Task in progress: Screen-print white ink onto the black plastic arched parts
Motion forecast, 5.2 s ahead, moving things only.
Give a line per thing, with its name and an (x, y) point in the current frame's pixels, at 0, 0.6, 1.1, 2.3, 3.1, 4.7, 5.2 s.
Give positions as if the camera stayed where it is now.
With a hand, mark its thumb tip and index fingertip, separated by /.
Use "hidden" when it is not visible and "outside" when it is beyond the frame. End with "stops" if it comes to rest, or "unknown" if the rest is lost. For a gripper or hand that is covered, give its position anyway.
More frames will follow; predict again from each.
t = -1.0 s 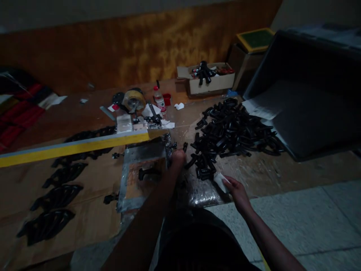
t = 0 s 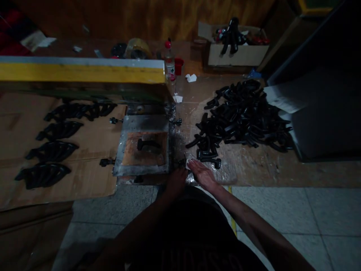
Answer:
aluminium screen printing frame with yellow edge: (82, 81) (82, 81) (82, 81) (82, 81) (127, 146) (152, 147) (180, 109)
small ink squeegee: (126, 79) (126, 79) (126, 79) (126, 79) (126, 79) (110, 114) (103, 76)
white wiping cloth: (191, 163) (194, 169) (205, 171) hidden hidden hidden hidden
black plastic arched part: (182, 163) (185, 165) (191, 166) (191, 123) hidden hidden hidden
left hand: (184, 178)/(187, 171) (184, 178)/(188, 172) (185, 177)/(188, 171) (191, 137)/(194, 130) (112, 147)/(118, 140) (106, 143)/(115, 137) (81, 109)/(100, 108)
right hand: (197, 173)/(187, 166) (199, 176)/(189, 168) (208, 172)/(202, 169) (204, 120)/(199, 120) (146, 116)/(142, 98) (139, 116)/(135, 103) (155, 143)/(158, 141)

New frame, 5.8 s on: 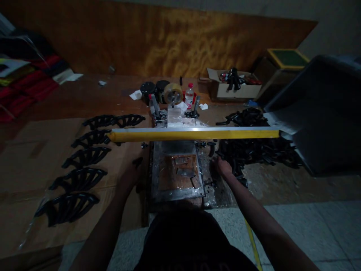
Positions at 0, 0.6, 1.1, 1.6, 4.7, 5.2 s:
aluminium screen printing frame with yellow edge: (195, 134) (209, 130) (188, 167) (187, 167) (211, 144) (201, 157)
small ink squeegee: (174, 117) (174, 117) (174, 117) (174, 174) (159, 134) (159, 134)
black plastic arched part: (138, 162) (137, 166) (136, 170) stops
black plastic arched part: (217, 157) (180, 164) hidden hidden (130, 174) (130, 174)
left hand: (142, 166)/(141, 168) (135, 124)/(152, 131) (158, 173)/(158, 164) (161, 174)/(158, 165) (142, 142)/(156, 142) (145, 154)/(157, 153)
right hand: (214, 161)/(217, 160) (184, 171)/(176, 167) (207, 145)/(206, 140) (186, 173)/(183, 175) unknown

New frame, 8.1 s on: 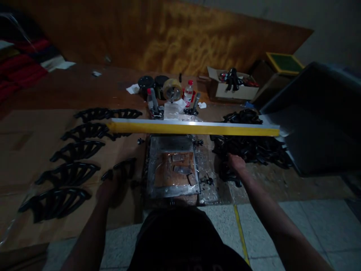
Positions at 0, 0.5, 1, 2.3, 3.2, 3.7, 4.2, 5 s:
aluminium screen printing frame with yellow edge: (193, 128) (208, 125) (187, 164) (192, 157) (222, 127) (222, 127) (192, 160) (183, 164)
small ink squeegee: (171, 112) (171, 112) (171, 112) (171, 112) (171, 112) (171, 112) (171, 112) (172, 168)
black plastic arched part: (229, 158) (180, 160) hidden hidden (110, 174) (107, 176) (102, 179) (102, 179)
black plastic arched part: hidden hidden hidden hidden (211, 147) (185, 156) hidden hidden
right hand: (227, 161)/(229, 157) (189, 159)/(185, 155) (205, 150)/(202, 148) (201, 118)/(200, 117) (203, 151)/(204, 153) (189, 157)/(186, 155) unknown

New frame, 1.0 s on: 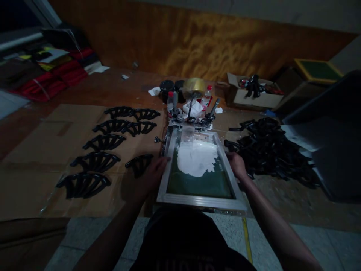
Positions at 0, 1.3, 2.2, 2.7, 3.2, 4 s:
aluminium screen printing frame with yellow edge: (199, 167) (205, 161) (239, 134) (239, 134) (204, 164) (194, 167)
small ink squeegee: (188, 135) (188, 135) (188, 135) (188, 135) (188, 135) (185, 168)
black plastic arched part: hidden hidden (224, 153) (197, 160) hidden hidden
left hand: (166, 160)/(170, 158) (160, 147)/(169, 150) (140, 170)/(145, 172) (140, 153)/(140, 157) (164, 150)/(171, 151) (170, 167)/(168, 160)
right hand: (219, 155)/(216, 153) (219, 123)/(217, 122) (216, 157)/(217, 159) (203, 160)/(199, 158) unknown

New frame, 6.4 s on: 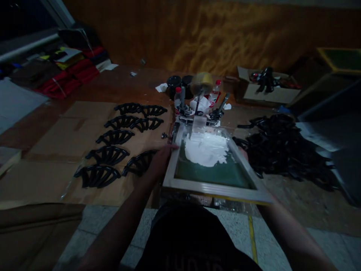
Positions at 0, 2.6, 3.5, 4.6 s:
black plastic arched part: hidden (153, 154) (158, 136) (161, 138)
black plastic arched part: (146, 160) (146, 160) (152, 136) (155, 139)
black plastic arched part: (140, 162) (140, 162) (147, 136) (149, 139)
black plastic arched part: (135, 164) (135, 164) (140, 137) (143, 140)
black plastic arched part: (129, 168) (129, 168) (133, 139) (136, 141)

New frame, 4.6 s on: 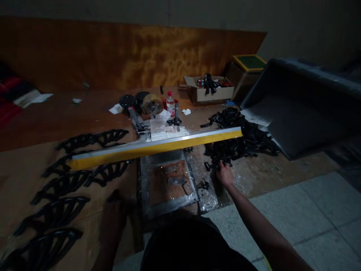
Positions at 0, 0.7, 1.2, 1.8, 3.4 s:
aluminium screen printing frame with yellow edge: (161, 148) (161, 148) (176, 173) (175, 174) (186, 135)
small ink squeegee: (159, 127) (159, 127) (159, 127) (166, 180) (157, 124)
black plastic arched part: (221, 164) (167, 177) hidden hidden (110, 197)
right hand: (217, 168)/(216, 164) (173, 179)/(165, 176) (197, 147)/(192, 143) (175, 178)/(170, 178) (206, 170)/(208, 173)

